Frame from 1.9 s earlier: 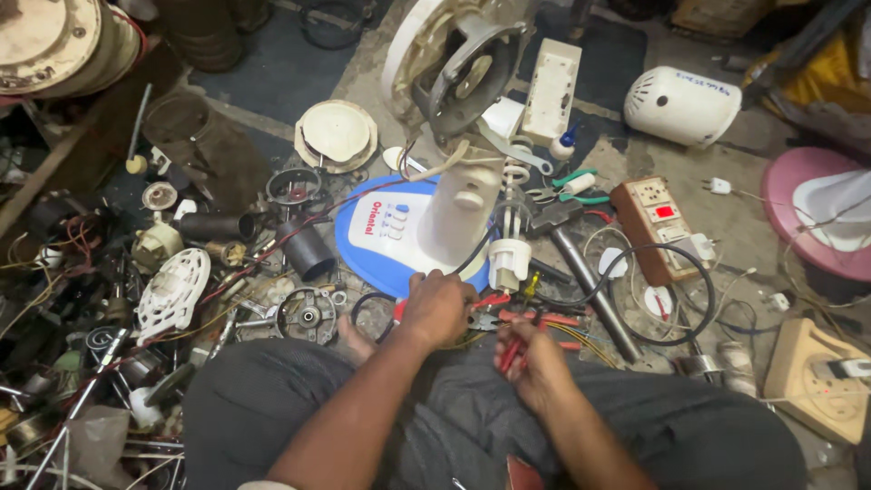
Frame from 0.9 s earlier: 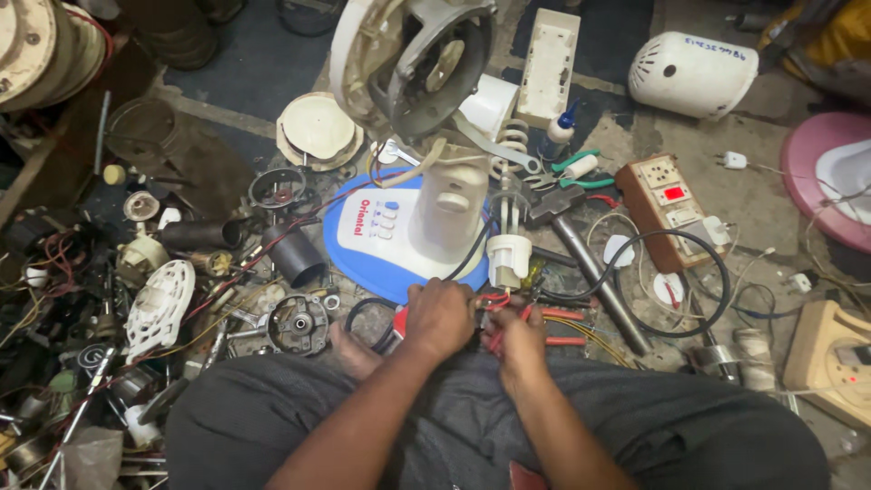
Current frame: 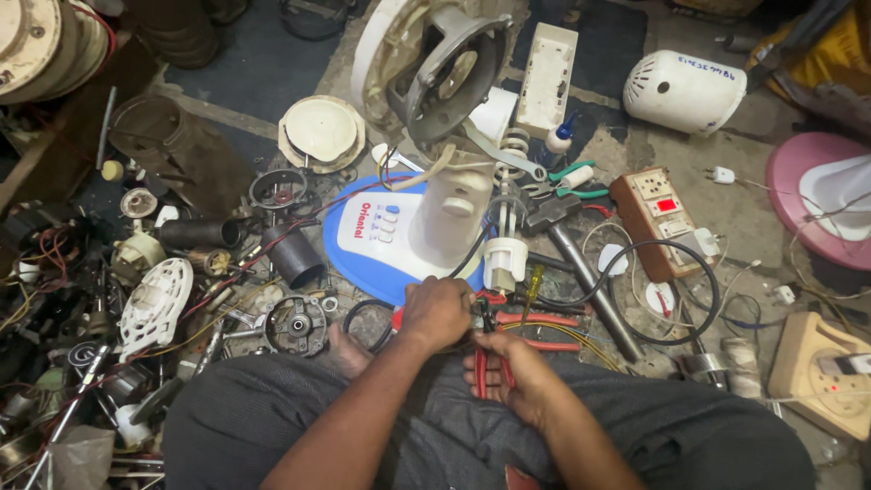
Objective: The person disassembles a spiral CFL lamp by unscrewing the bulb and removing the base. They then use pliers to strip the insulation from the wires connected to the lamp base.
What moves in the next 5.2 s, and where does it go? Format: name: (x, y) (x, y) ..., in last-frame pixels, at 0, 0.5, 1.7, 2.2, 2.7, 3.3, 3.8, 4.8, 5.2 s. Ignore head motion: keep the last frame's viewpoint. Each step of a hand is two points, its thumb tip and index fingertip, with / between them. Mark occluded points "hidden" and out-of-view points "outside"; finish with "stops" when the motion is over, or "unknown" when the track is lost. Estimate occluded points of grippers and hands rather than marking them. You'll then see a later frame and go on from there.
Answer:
red-handled cutting pliers: (490, 351) (491, 349) (499, 347) (487, 348) (492, 355) (541, 277) (541, 274) (528, 285) (508, 274)
black power cord with red wire end: (388, 331) (387, 328) (386, 326) (383, 326) (378, 325) (401, 313) stops
left hand: (468, 300)/(469, 304) (468, 300)/(469, 299) (464, 303)/(470, 300) (458, 310)/(466, 294) (452, 304)/(452, 299) (487, 307)/(494, 303) (493, 296)/(479, 300) (484, 281)/(487, 274) (484, 283)/(483, 278)
right hand: (481, 336)/(475, 342) (485, 338)/(473, 335) (487, 341)/(468, 329) (490, 348)/(466, 342) (487, 346)/(470, 333) (517, 276)/(535, 265) (515, 278)/(528, 267) (511, 292)/(530, 269) (492, 282)/(502, 259)

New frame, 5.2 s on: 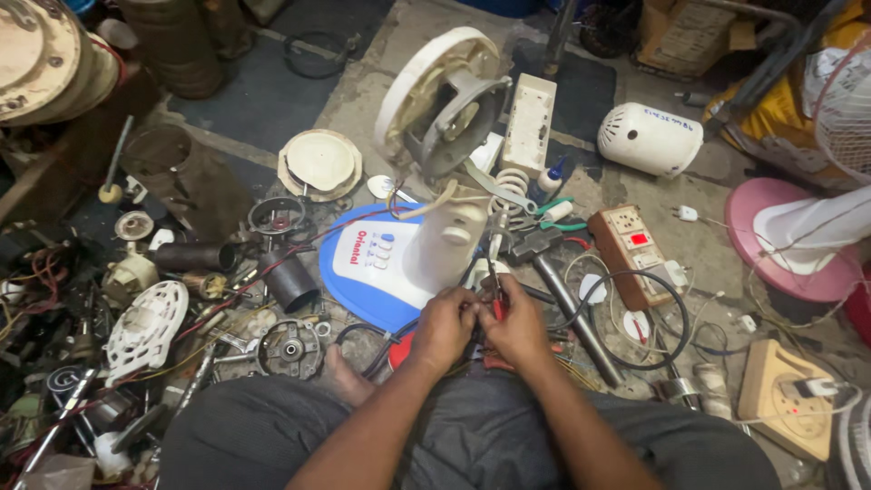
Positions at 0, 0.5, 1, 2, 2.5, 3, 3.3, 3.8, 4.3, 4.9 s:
red-handled cutting pliers: (497, 299) (528, 302) (504, 337) (495, 360) (495, 343) (498, 340) (503, 340) (517, 338) (524, 334) (523, 350)
left hand: (474, 308)/(473, 302) (474, 315)/(475, 309) (474, 311)/(470, 304) (478, 317)/(477, 315) (473, 312)/(480, 298) (477, 309)/(478, 301) (482, 316)/(484, 310) (503, 324)/(508, 315) (516, 335)/(497, 321) (508, 321)/(484, 320)
right hand: (482, 307)/(492, 285) (497, 302)/(512, 292) (494, 356)/(513, 310) (483, 347)/(483, 334) (482, 354)/(495, 321) (489, 357)/(504, 319) (500, 362)/(501, 314) (505, 357)/(504, 322) (508, 358)/(503, 324) (524, 343)/(516, 316)

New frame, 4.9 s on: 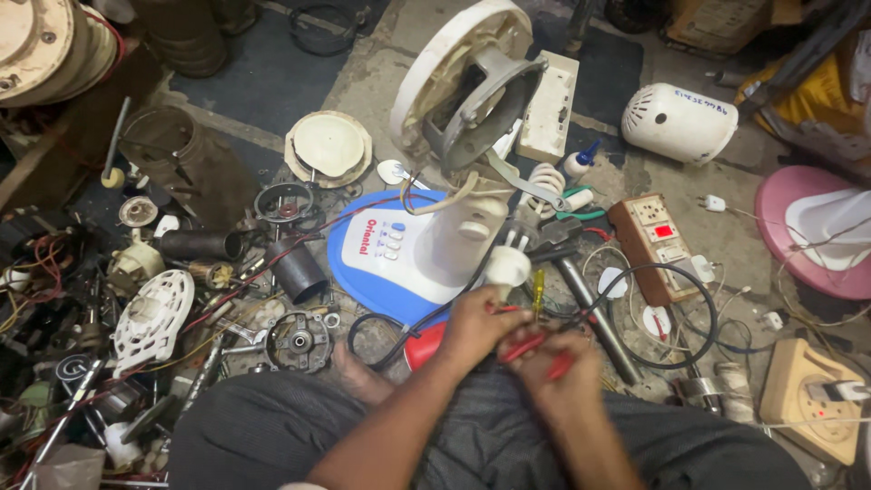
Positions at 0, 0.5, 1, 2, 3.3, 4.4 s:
red-handled cutting pliers: (542, 348) (567, 353) (564, 325) (555, 295) (536, 318) (540, 330)
left hand: (526, 317)/(500, 315) (504, 311)/(512, 306) (494, 289)/(490, 282) (493, 286)/(500, 285) (512, 305)/(504, 303) (515, 314)/(516, 303)
right hand: (544, 342)/(535, 312) (576, 317)/(569, 322) (541, 318)/(545, 312) (533, 292)/(532, 289) (509, 315)/(531, 312) (524, 319)/(531, 311)

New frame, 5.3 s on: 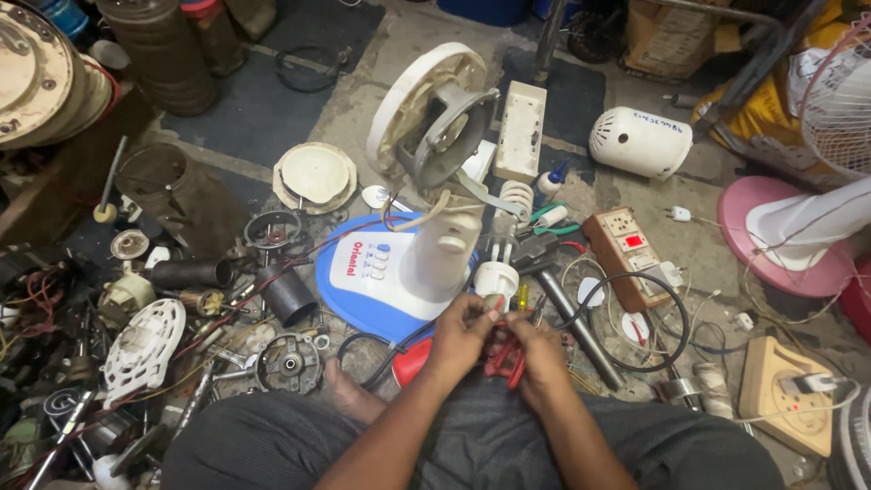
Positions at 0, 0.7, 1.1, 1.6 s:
red-handled cutting pliers: (509, 354) (515, 399) (518, 426) (521, 339)
right hand: (513, 322)/(506, 322) (472, 461)/(469, 449) (503, 429)/(513, 388) (525, 357)/(539, 295)

